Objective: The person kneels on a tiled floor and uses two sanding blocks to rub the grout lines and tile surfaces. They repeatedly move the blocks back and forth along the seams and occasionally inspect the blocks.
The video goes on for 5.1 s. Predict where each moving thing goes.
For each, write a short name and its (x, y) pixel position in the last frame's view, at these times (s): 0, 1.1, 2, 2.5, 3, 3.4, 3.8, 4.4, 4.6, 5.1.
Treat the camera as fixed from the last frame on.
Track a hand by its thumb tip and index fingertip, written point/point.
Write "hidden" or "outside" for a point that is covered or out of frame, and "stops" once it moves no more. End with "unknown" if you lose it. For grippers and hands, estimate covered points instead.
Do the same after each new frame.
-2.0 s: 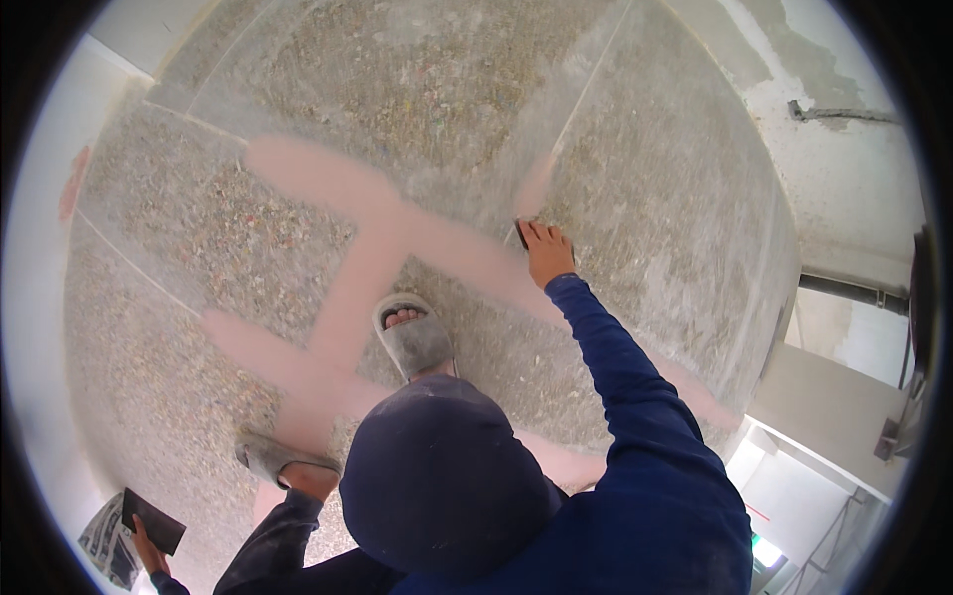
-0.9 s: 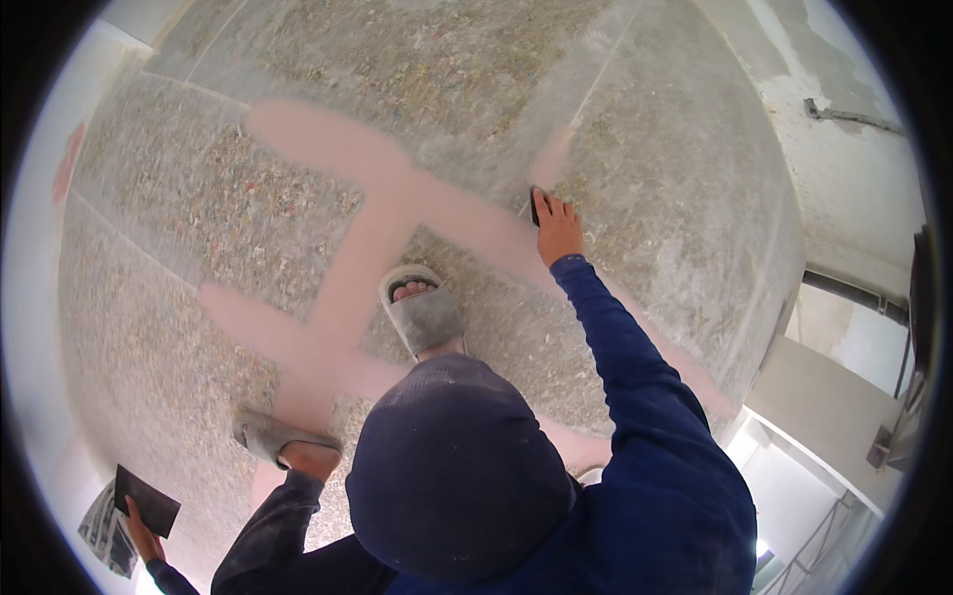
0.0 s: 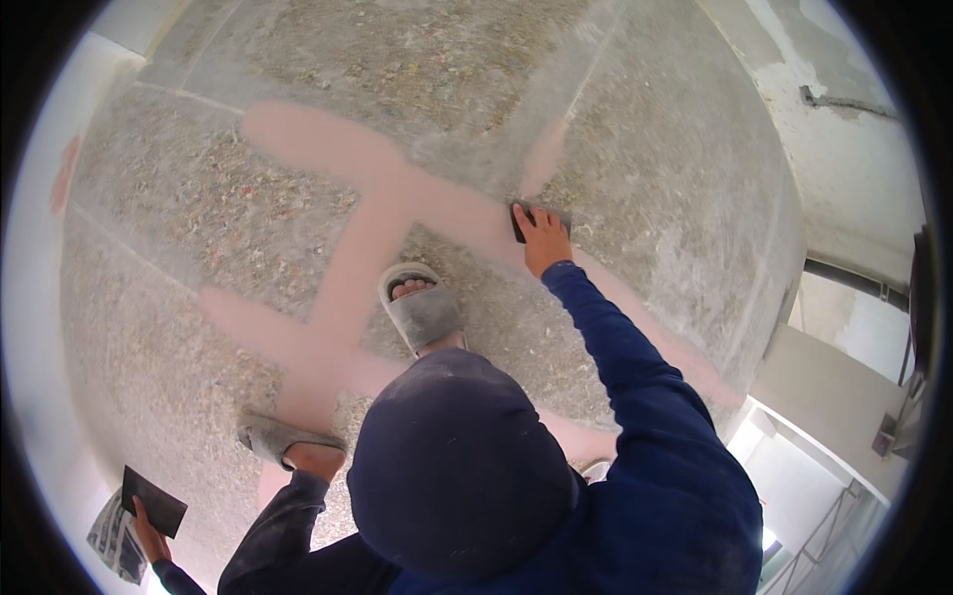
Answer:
dark rectangular scraper blade: (533, 222) (542, 197) (554, 143) (544, 207) (566, 151) (555, 140) (545, 193) (575, 215) (589, 139) (582, 99)
right hand: (535, 235)/(521, 204) (537, 216)/(523, 181) (565, 164)/(547, 132) (543, 225)/(518, 195) (579, 171)/(557, 139) (568, 160)/(547, 130) (550, 213)/(521, 185) (576, 229)/(554, 201) (600, 159)/(580, 128) (599, 112)/(573, 90)

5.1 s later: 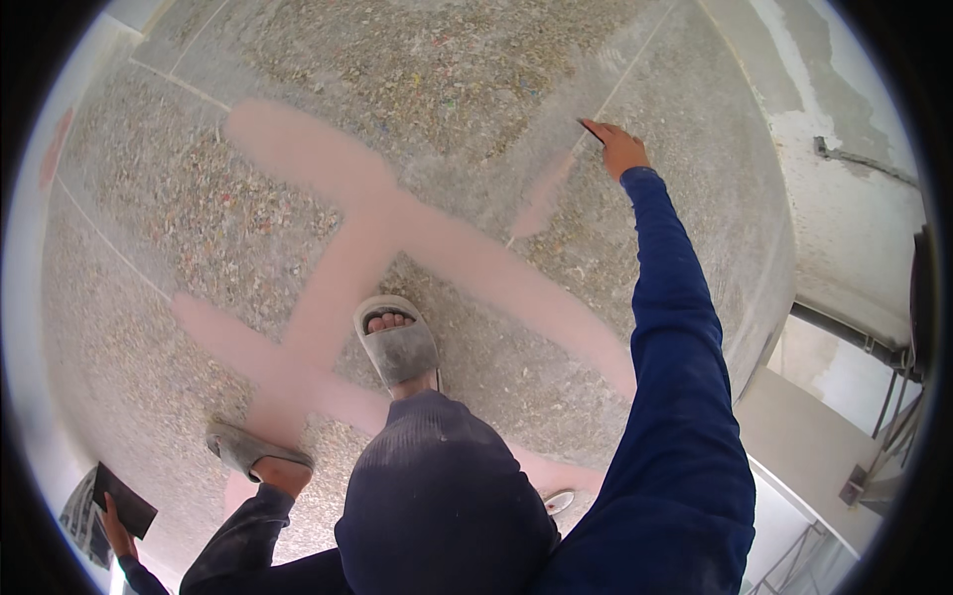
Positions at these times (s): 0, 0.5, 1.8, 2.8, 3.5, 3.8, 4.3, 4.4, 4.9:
dark rectangular scraper blade: (594, 131) (602, 158) hidden hidden (167, 506) hidden (21, 310) (23, 321) (128, 568)
right hand: (610, 147)/(586, 120) (608, 181)/(584, 150) unknown

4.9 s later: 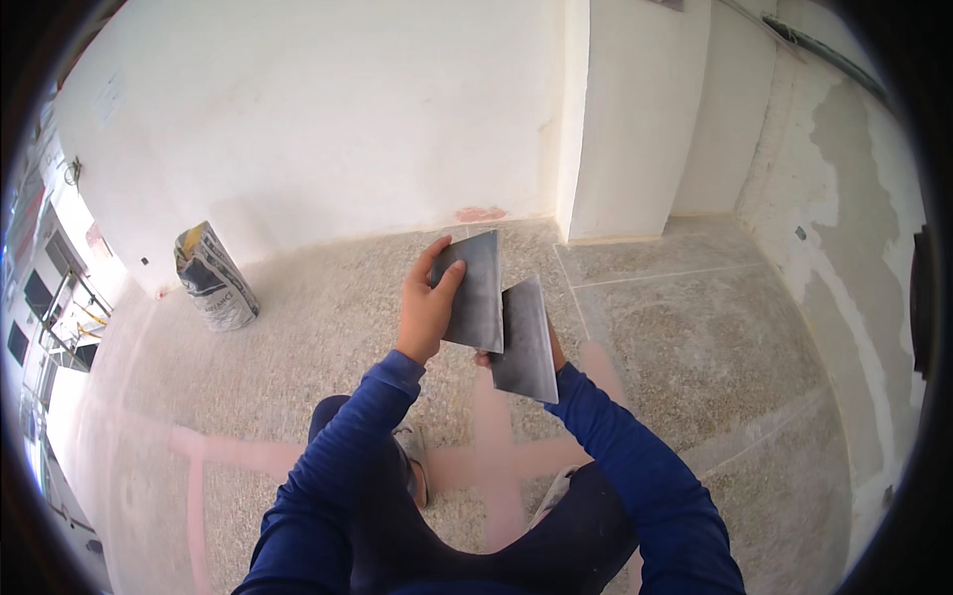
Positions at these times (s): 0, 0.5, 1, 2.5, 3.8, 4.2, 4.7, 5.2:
dark rectangular scraper blade: (469, 292) (468, 308) (475, 316) (481, 316) (519, 342) (501, 331) (516, 339) (414, 274)
dark rectangular scraper blade: (524, 342) (503, 370) (506, 371) (522, 345) (568, 302) (546, 318) (533, 310) (520, 302)
left hand: (465, 262)/(450, 244) (482, 299)/(453, 256) (487, 310)/(464, 263) (503, 308)/(470, 269) (532, 328)/(503, 300) (513, 311)/(481, 288) (519, 314)/(488, 282) (390, 261)/(406, 258)
right hand: (529, 292)/(486, 309) (507, 307)/(472, 318) (506, 309)/(471, 332) (538, 288)/(484, 296) (590, 275)/(553, 274) (560, 271)/(515, 271) (527, 296)/(508, 289) (537, 266)/(525, 273)

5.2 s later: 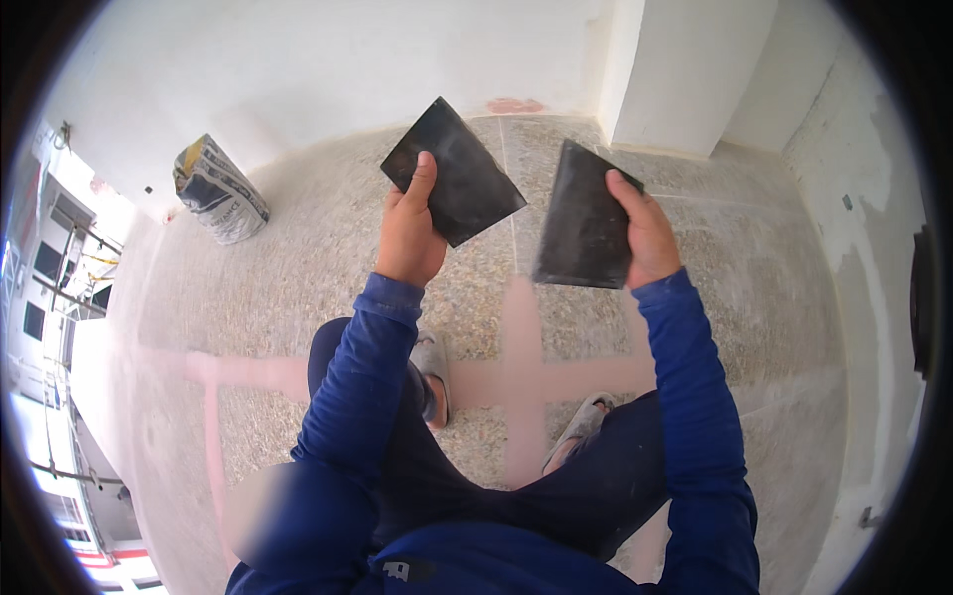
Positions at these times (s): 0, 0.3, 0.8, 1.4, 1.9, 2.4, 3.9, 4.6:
dark rectangular scraper blade: (454, 173) (463, 171) (474, 178) (459, 168) (458, 169) (469, 178) (524, 229) (521, 262)
dark rectangular scraper blade: (587, 217) (565, 227) (567, 216) (575, 213) (575, 218) (571, 220) (591, 213) (644, 187)
left hand: (423, 156)/(443, 151) (436, 156)/(454, 150) (452, 158)/(467, 153) (423, 153)/(440, 146) (430, 156)/(446, 147) (453, 164)/(468, 158) (503, 194)/(514, 220) (516, 210)/(529, 234)
right hand: (613, 177)/(594, 181) (592, 188)/(580, 193) (603, 177)/(587, 184) (609, 177)/(594, 181) (609, 180)/(594, 186) (602, 180)/(588, 192) (628, 179)/(614, 188) (676, 166)/(657, 163)

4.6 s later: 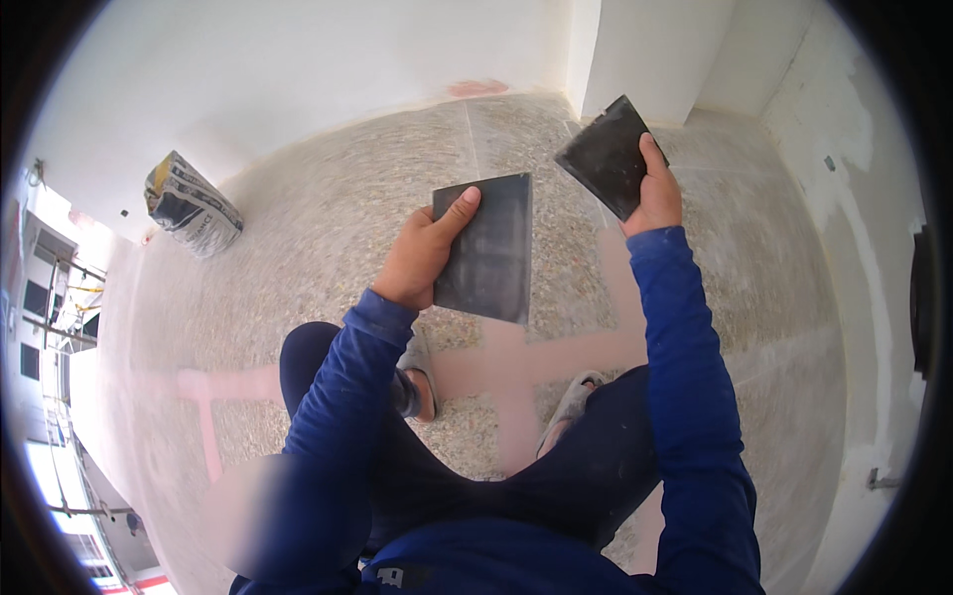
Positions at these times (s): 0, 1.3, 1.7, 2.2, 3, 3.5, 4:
dark rectangular scraper blade: (484, 247) (454, 215) (441, 183) (385, 176) (477, 211) (446, 227) (426, 208)
dark rectangular scraper blade: (610, 158) (570, 160) (554, 129) (479, 241) (541, 300) (531, 268) (533, 247)
left hand: (473, 193)/(491, 217) (429, 178)/(455, 192) (399, 157)/(426, 156) (347, 150)/(363, 151) (445, 168)/(475, 175) (452, 184)/(452, 191) (427, 170)/(408, 154)
right hand: (643, 132)/(623, 132) (603, 126)/(575, 118) (607, 131)/(573, 106) (496, 216)/(481, 219) (508, 206)/(483, 227) (496, 215)/(458, 261) (526, 177)/(475, 235)

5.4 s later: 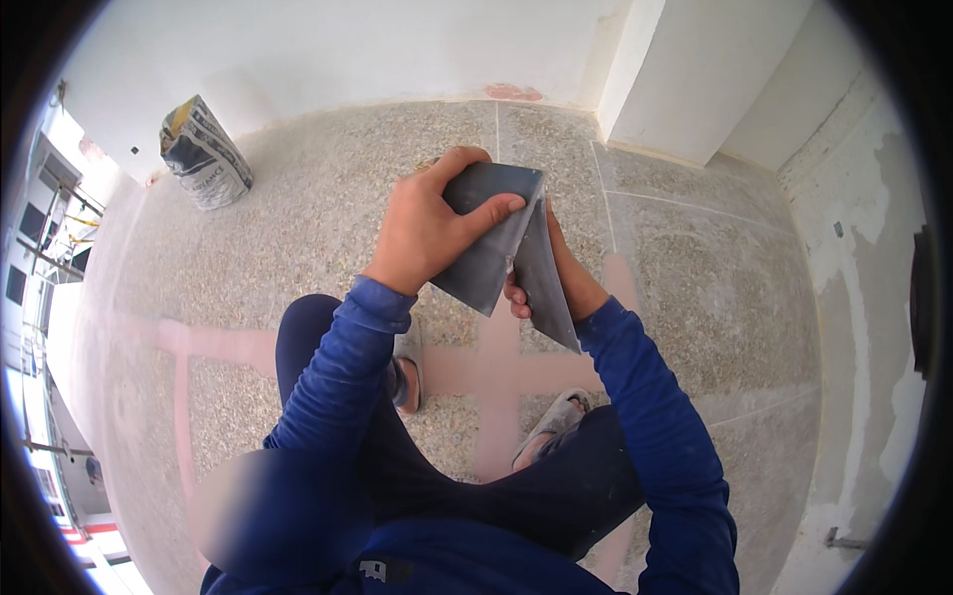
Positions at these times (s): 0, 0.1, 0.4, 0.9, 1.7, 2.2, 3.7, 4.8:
dark rectangular scraper blade: (484, 232) (484, 232) (492, 233) (478, 218) (465, 207) (466, 204) (481, 213) (449, 170)
dark rectangular scraper blade: (543, 277) (542, 277) (547, 275) (537, 279) (537, 275) (538, 273) (541, 270) (565, 223)
left hand: (518, 204)/(484, 163) (518, 205)/(485, 163) (522, 198)/(489, 161) (511, 185)/(473, 149) (493, 167)/(453, 139) (499, 167)/(456, 138) (508, 172)/(464, 155) (400, 143)/(434, 139)
right hand: (548, 198)/(508, 268) (550, 198)/(510, 268) (558, 188)/(501, 249) (535, 200)/(497, 272) (540, 200)/(498, 265) (538, 201)/(487, 256) (563, 190)/(487, 206) (591, 188)/(574, 189)

